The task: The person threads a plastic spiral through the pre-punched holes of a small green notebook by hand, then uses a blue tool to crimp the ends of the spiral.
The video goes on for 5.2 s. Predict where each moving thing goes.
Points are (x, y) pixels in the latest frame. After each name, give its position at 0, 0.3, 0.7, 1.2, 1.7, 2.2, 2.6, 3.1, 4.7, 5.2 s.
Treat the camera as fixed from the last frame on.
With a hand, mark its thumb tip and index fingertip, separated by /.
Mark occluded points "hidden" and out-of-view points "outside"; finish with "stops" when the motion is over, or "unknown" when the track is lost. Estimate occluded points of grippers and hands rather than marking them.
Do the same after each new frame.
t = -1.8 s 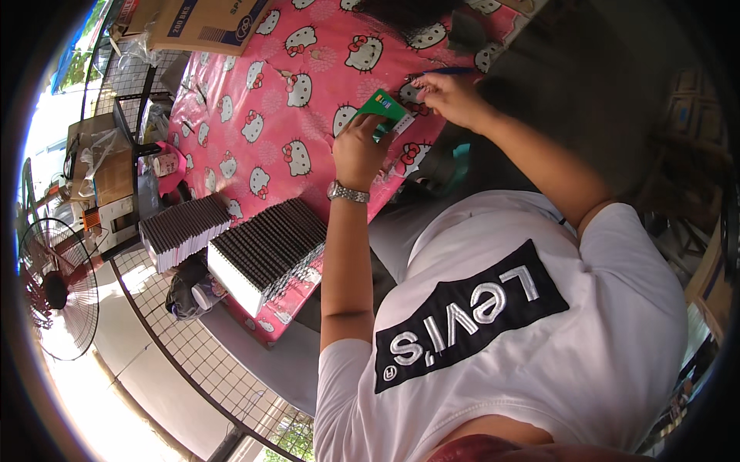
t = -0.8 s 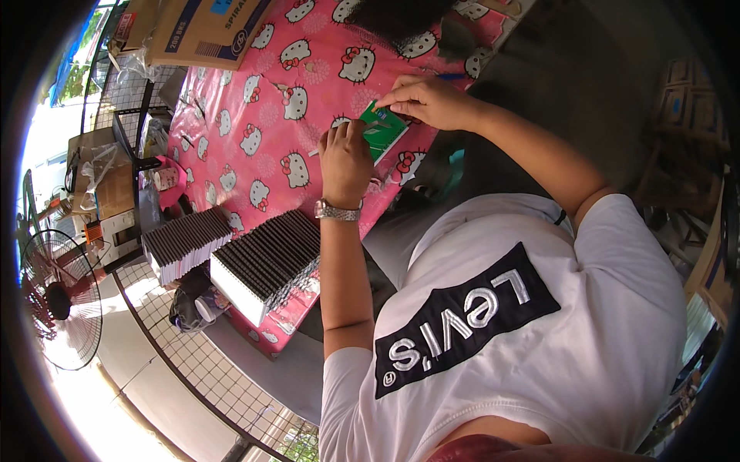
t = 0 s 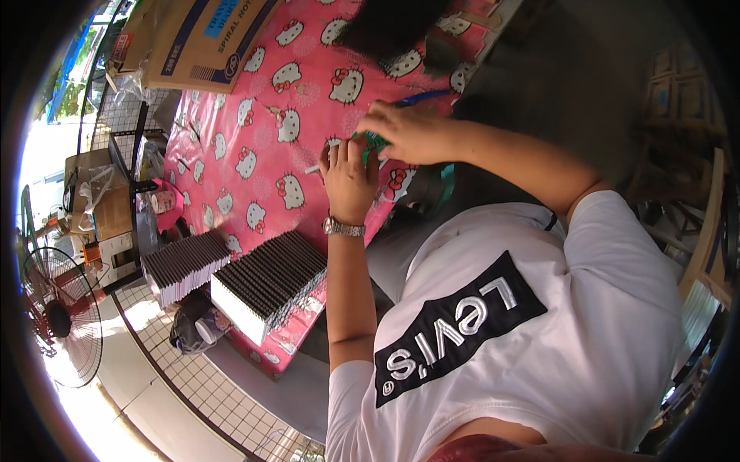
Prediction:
small green notebook: (370, 146) (372, 147) (368, 151) (370, 151) (363, 150) (358, 143) (357, 147) (354, 140) (234, 312) (234, 312)
blue crimping pliers: (421, 99) (421, 99) (421, 99) (421, 99) (421, 99) (421, 99) (405, 112) (340, 194) (434, 99) (434, 99)
gray-green rubber pad: (441, 54) (443, 39) (381, 136) (373, 134) (350, 145) (413, 66) (433, 59) stops
black plastic spiral: hidden hidden hidden (375, 151) (366, 147) (351, 142) (334, 137) (338, 136) hidden hidden
left hand: (369, 152)/(362, 139) (364, 150)/(360, 141) (371, 158)/(360, 147) (376, 157)/(358, 145) (345, 159)/(335, 149) (335, 163)/(329, 157) (328, 171)/(323, 162) (333, 176)/(323, 165) (241, 335)/(228, 334) (376, 168)/(372, 157)
right hand: (382, 151)/(370, 130) (421, 82)/(413, 63) (382, 136)/(374, 140) (383, 135)/(372, 134) (361, 139)/(351, 141) (410, 81)/(413, 61) (420, 121)/(414, 94) (371, 195)/(352, 167) (392, 21)/(391, 12) (408, 108)/(396, 98)

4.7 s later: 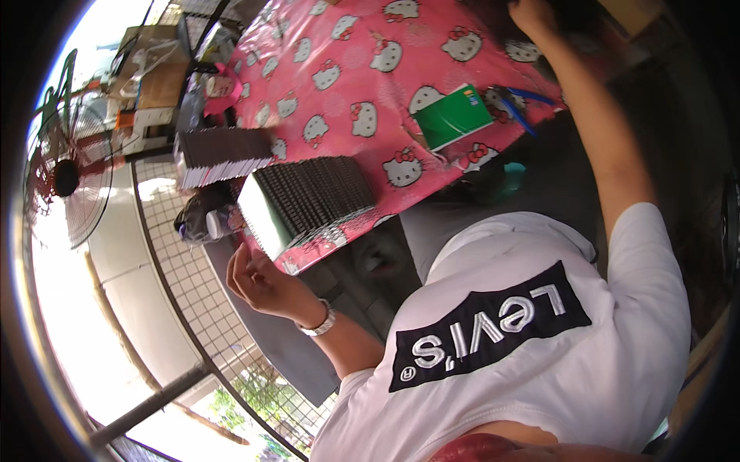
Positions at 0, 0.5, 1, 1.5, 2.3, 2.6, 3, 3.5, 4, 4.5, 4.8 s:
small green notebook: (453, 117) (451, 111) (448, 109) (456, 116) (462, 114) (462, 116) (455, 115) (452, 118) (453, 116) (432, 115) (448, 118)
gray-green rubber pad: (555, 63) (555, 63) (555, 63) (555, 63) (555, 63) (555, 63) (555, 63) (490, 92) (478, 105) (458, 136) (483, 185)
black plastic spiral: hidden hidden (471, 131) (481, 109) (482, 106) (476, 108) (470, 114) (463, 120) (465, 120) (457, 114) (452, 111)
left hand: (264, 246)/(250, 241) (459, 135)/(460, 122) (450, 128)/(450, 114) (444, 120)/(447, 106) (461, 113)/(461, 103) (460, 112)/(461, 102) (462, 121)/(461, 106) (457, 126)/(451, 112) (466, 128)/(454, 110) (442, 121)/(439, 104) (439, 118)/(432, 107)
right hand: (522, 8)/outside (514, 94)/(505, 79) (491, 125)/(485, 111) (491, 106)/(481, 98) (498, 110)/(483, 97) (494, 114)/(478, 103) (478, 120)/(472, 98) (506, 105)/(484, 90) (496, 117)/(482, 111) (465, 107)/(458, 108) (546, 73)/(540, 67)

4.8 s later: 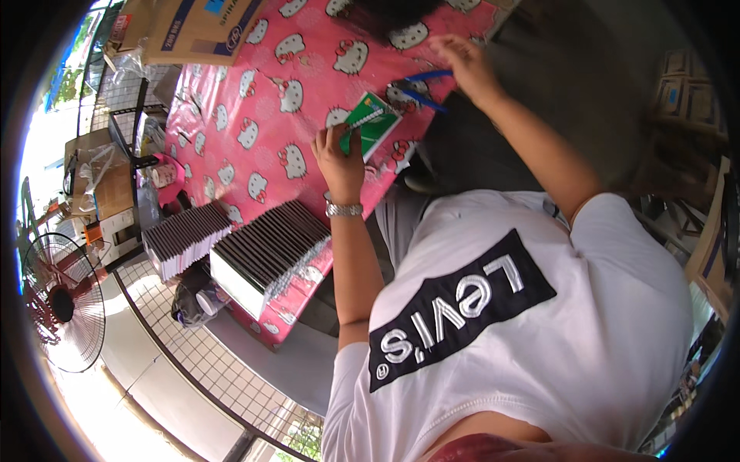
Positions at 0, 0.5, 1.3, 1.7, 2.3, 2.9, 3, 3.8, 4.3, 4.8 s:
small green notebook: (368, 126) (367, 126) (365, 130) (362, 128) (361, 125) (359, 130) (357, 126) (229, 204) (232, 276) (234, 283)
blue crimping pliers: (419, 88) (419, 88) (419, 88) (419, 88) (419, 88) (379, 137) (368, 159) (399, 98) (422, 84) (422, 84)
gray-green rubber pad: (417, 176) (418, 174) (357, 112) (358, 111) (446, 28) stops
black plastic spiral: (363, 120) (361, 126) (364, 132) (360, 132) (346, 115) (347, 122) (347, 120) hidden hidden hidden
left hand: (353, 132)/(343, 125) (347, 139)/(341, 129) (347, 144)/(340, 135) (347, 144)/(338, 134) (334, 142)/(329, 136) (334, 146)/(328, 142) (336, 147)/(330, 141) (233, 238)/(219, 232) (212, 269)/(194, 253) (226, 281)/(212, 272)
right hand: (433, 47)/(427, 44) (432, 183)/(419, 164) (385, 108)/(366, 106) (380, 116)/(363, 116) (464, 46)/(450, 28) (395, 136)/(380, 107) (384, 160)/(365, 133) (401, 110)/(390, 89) (370, 23)/(372, 10) (369, 12)/(370, 14)

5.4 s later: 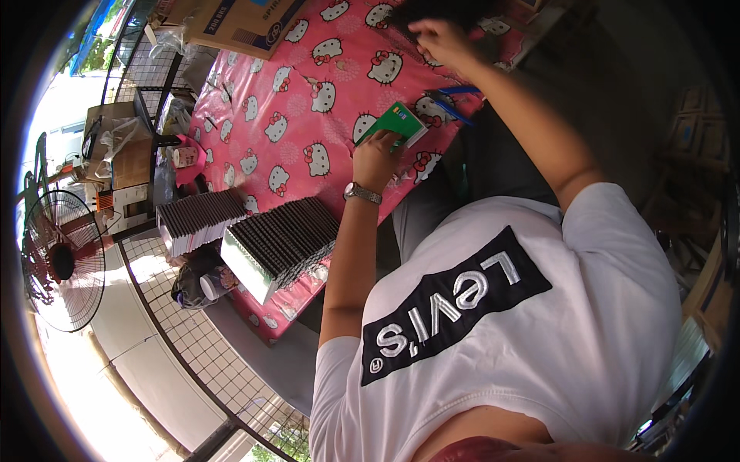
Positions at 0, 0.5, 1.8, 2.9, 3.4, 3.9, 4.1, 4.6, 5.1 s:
small green notebook: (395, 127) (390, 123) (404, 127) (399, 133) (391, 139) (393, 126) (390, 134) (385, 138) (383, 141)
gray-green rubber pad: (484, 47) (484, 47) (484, 47) (406, 116) (407, 122) (394, 89) (406, 77) stops
black plastic spiral: hidden (409, 142) (406, 120) (401, 135) (406, 133) (390, 125) (376, 135) stops
left hand: (403, 147)/(400, 137) (396, 140)/(394, 130) (408, 123)/(393, 118) (399, 139)/(386, 126) (399, 138)/(382, 125) (376, 138)/(367, 130) stops
right hand: (413, 43)/(409, 33) (429, 135)/(420, 122) (414, 116)/(404, 116) (418, 117)/(400, 122) (412, 117)/(396, 117) (384, 104)/(378, 90) (389, 125)/(388, 116) (384, 131)/(378, 121) (384, 142)/(382, 133)

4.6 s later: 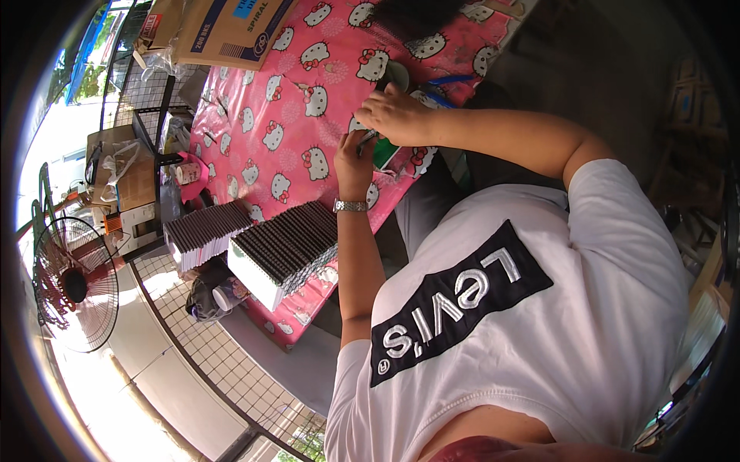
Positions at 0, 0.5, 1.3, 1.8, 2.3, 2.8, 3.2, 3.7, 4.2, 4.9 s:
small green notebook: (380, 137) (379, 141) (389, 130) (394, 130) (394, 128) (384, 132) (378, 134) (353, 131) (249, 277) (249, 277)
blue crimping pliers: (442, 89) (442, 89) (442, 89) (442, 89) (442, 89) (433, 94) (388, 157) (377, 171) (437, 82) (437, 82)
gray-green rubber pad: (394, 76) (392, 79) (379, 122) (372, 130) (368, 130) (466, 42) stops
black plastic spiral: (370, 136) (369, 140) (388, 134) (392, 134) (390, 130) (365, 122) (366, 125) (347, 127) hidden hidden
left hand: (373, 140)/(365, 133) (373, 144)/(367, 134) (377, 143)/(369, 136) (378, 142)/(366, 135) (377, 140)/(365, 133) (351, 153)/(350, 148) (358, 156)/(353, 149) (342, 168)/(336, 159) (254, 305)/(246, 303) (397, 149)/(389, 135)
right hand: (377, 131)/(370, 122) (379, 141)/(376, 133) (396, 126)/(380, 122) (391, 126)/(387, 122) (387, 122)/(384, 115) (444, 97)/(442, 73) (401, 157)/(385, 131) (384, 162)/(370, 147) (402, 16)/(402, 8) outside

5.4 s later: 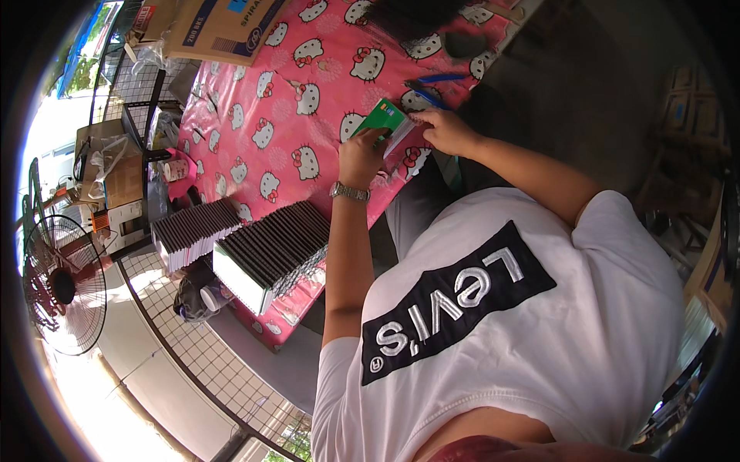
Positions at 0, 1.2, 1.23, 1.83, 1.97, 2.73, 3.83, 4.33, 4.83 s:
small green notebook: (383, 124) (381, 126) (381, 126) (382, 122) (386, 130) (392, 129) (397, 129) (393, 133) (392, 135)
gray-green rubber pad: (465, 44) (465, 44) (465, 44) (465, 44) (465, 44) (465, 44) (465, 44) (394, 111) (393, 122)
black plastic spiral: (404, 135) (398, 140) (399, 140) (400, 132) (399, 109) (396, 115) hidden (390, 133) (394, 134)
left hand: (388, 139)/(386, 129) (378, 134)/(376, 127) (378, 134)/(376, 127) (381, 133)/(376, 123) (369, 131)/(366, 124) (383, 127)/(379, 121) (392, 127)/(387, 115) (386, 139)/(376, 128) (389, 139)/(377, 126)
right hand: (425, 130)/(410, 116) (412, 120)/(408, 124) (412, 120)/(410, 125) (403, 95)/(394, 94) (399, 103)/(386, 99) (404, 117)/(391, 112) (397, 119)/(397, 106) (412, 108)/(399, 102) (412, 116)/(396, 115)

